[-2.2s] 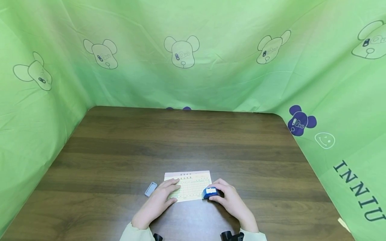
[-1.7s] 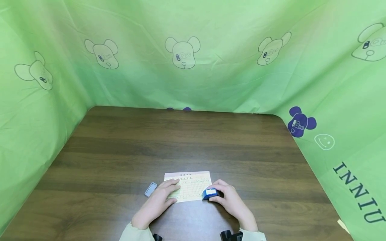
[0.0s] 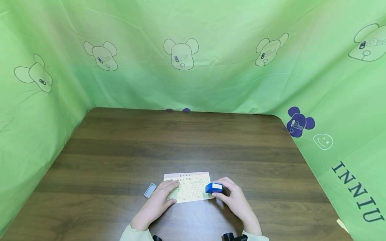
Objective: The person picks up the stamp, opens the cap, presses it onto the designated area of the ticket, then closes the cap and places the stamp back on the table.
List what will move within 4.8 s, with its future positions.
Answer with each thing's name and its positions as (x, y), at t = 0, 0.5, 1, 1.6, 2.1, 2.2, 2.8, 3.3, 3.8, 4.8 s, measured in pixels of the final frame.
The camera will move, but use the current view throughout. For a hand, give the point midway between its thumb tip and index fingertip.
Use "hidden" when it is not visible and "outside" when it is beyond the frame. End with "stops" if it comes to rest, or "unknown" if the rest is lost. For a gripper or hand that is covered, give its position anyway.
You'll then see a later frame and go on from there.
blue stamp: (213, 188) (213, 188) (212, 188) (212, 189) (211, 189) (211, 189) (212, 189) (210, 187) (206, 185) (195, 188)
clear grey stamp cap: (150, 190) (150, 190) (150, 190) (150, 190) (150, 189) (151, 189) (153, 188) (156, 187) (164, 189) (180, 196)
left hand: (188, 192) (186, 190) (167, 189) (162, 192) (161, 192) (161, 191) (162, 188) (166, 188) (174, 191) (190, 197)
right hand: (221, 189) (221, 188) (220, 188) (219, 189) (219, 190) (219, 190) (219, 190) (218, 188) (216, 186) (205, 188)

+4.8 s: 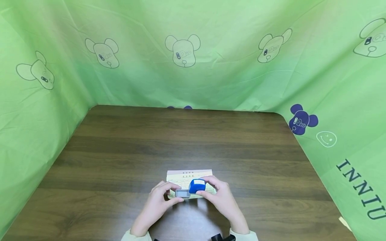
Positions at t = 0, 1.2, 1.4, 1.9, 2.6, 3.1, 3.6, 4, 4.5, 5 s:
blue stamp: (197, 185) (190, 189) (190, 189) (190, 189) (190, 190) (190, 190) (190, 190) (189, 190) (191, 189) (194, 187)
right hand: (208, 186) (201, 189) (201, 189) (200, 189) (199, 191) (199, 190) (199, 190) (198, 190) (199, 189) (204, 187)

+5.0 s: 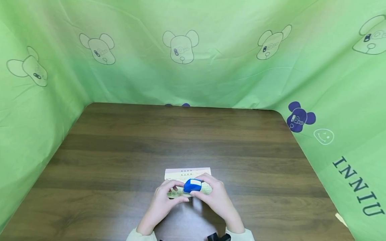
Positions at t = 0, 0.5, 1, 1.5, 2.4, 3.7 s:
blue stamp: (192, 185) (216, 177) (235, 176) (242, 178) (246, 181) (246, 182)
right hand: (202, 186) (225, 178) (244, 177) (252, 178) (257, 181) unknown

